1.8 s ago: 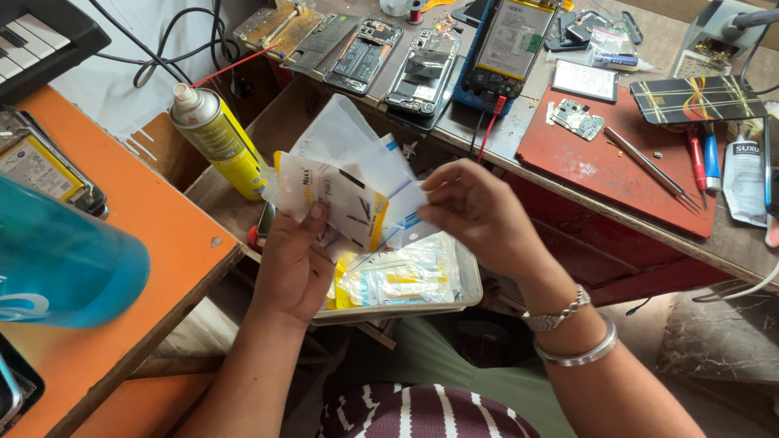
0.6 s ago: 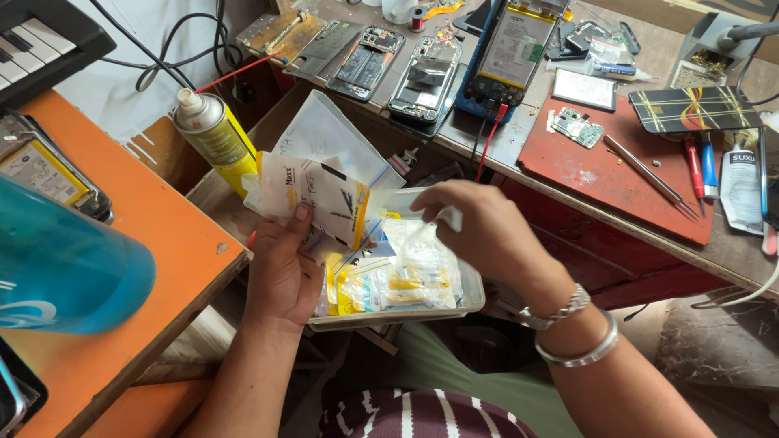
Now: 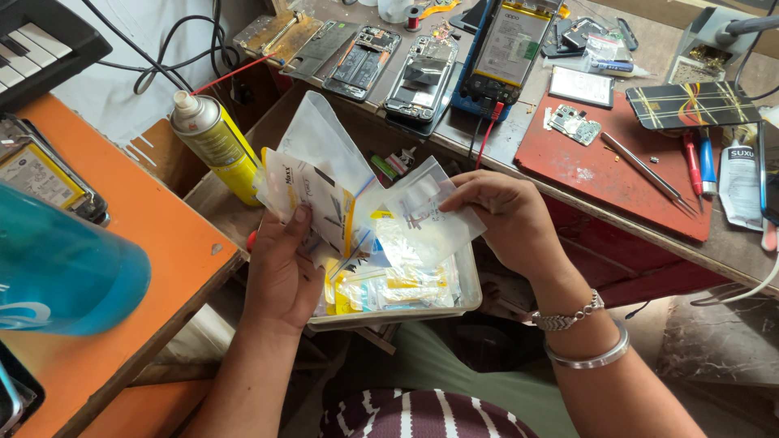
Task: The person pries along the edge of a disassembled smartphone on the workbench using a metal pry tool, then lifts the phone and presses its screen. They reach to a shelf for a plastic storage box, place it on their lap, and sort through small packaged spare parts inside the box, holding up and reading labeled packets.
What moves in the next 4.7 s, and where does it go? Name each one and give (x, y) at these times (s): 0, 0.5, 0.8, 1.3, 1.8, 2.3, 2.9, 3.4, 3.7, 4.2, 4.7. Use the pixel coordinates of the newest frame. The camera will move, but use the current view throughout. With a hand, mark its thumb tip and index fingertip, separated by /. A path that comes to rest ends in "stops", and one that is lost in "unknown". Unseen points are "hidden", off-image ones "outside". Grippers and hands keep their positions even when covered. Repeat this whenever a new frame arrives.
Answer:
bunch of spare-part packets with white and yellow Maxx label: (312, 195) (315, 200) (315, 201) (315, 199) (316, 199) (340, 194) (305, 191) (308, 191) (307, 193) (360, 209) (321, 197)
left hand: (300, 209)/(303, 181) (304, 212)/(304, 181) (304, 214)/(304, 183) (304, 212)/(303, 181) (306, 212)/(304, 181) (323, 207)/(321, 175) (291, 207)/(290, 177) (295, 207)/(299, 179) (296, 209)/(298, 177) (337, 216)/(342, 182) (311, 211)/(315, 183)
right hand: (454, 215)/(443, 204) (457, 224)/(441, 195) (454, 224)/(441, 195) (450, 224)/(438, 195) (449, 226)/(435, 193) (422, 243)/(400, 207) (421, 277)/(393, 228) (439, 221)/(429, 212) (437, 232)/(435, 225) (419, 228)/(412, 221) (428, 252)/(411, 212)

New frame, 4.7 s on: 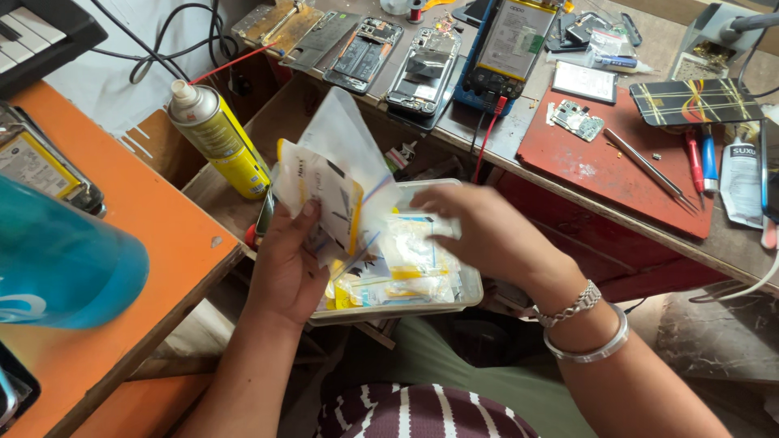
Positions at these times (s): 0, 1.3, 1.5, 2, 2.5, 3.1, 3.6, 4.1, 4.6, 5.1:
bunch of spare-part packets with white and yellow Maxx label: (321, 191) (310, 188) (311, 188) (311, 191) (310, 190) (341, 199) (360, 201) (343, 193) (363, 202) (297, 181)
clear packet with tiny flex cable: hidden (455, 167) (455, 167) (456, 171) (459, 172) (446, 173) (443, 180) (425, 196) (432, 208) (430, 197)
small packet with yellow label: hidden (436, 216) (434, 217) (429, 226) (427, 229) (418, 235) (402, 251) (395, 240) (409, 256) (374, 221)
left hand: (311, 205)/(315, 177) (298, 201)/(307, 175) (300, 202)/(308, 176) (299, 203)/(308, 177) (298, 204)/(307, 180) (324, 208)/(323, 178) (340, 211)/(328, 180) (329, 204)/(314, 171) (345, 211)/(329, 179) (288, 200)/(281, 172)
right hand: (429, 247)/(412, 207) (457, 200)/(457, 175) (455, 203)/(457, 176) (452, 210)/(456, 179) (447, 214)/(455, 176) (434, 216)/(443, 176) (421, 215)/(422, 188) (424, 213)/(415, 193) (433, 203)/(406, 195) (412, 295)/(395, 229)

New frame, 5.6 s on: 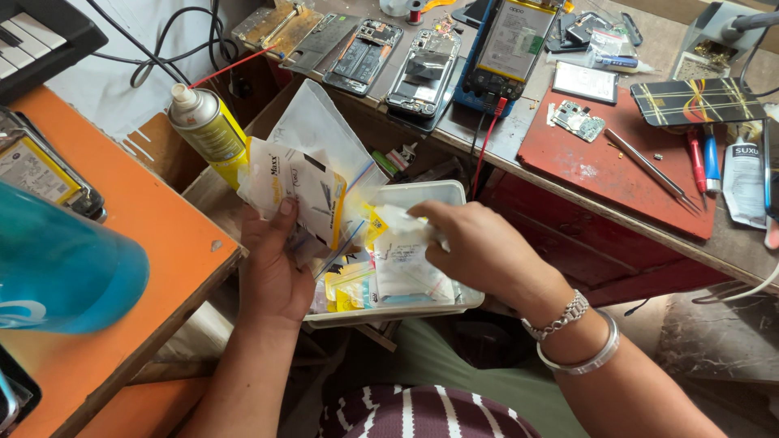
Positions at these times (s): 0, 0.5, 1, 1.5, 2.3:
clear packet with tiny flex cable: (429, 188) (427, 177) (433, 177) (435, 182) (445, 184)
white-label packets with blue handwriting: (404, 227) (422, 226) (412, 234) (410, 242) (409, 236)
right hand: (429, 248)/(413, 212) (456, 214)/(448, 183) (444, 225)/(440, 182) (450, 234)/(440, 180) (448, 235)/(444, 176)

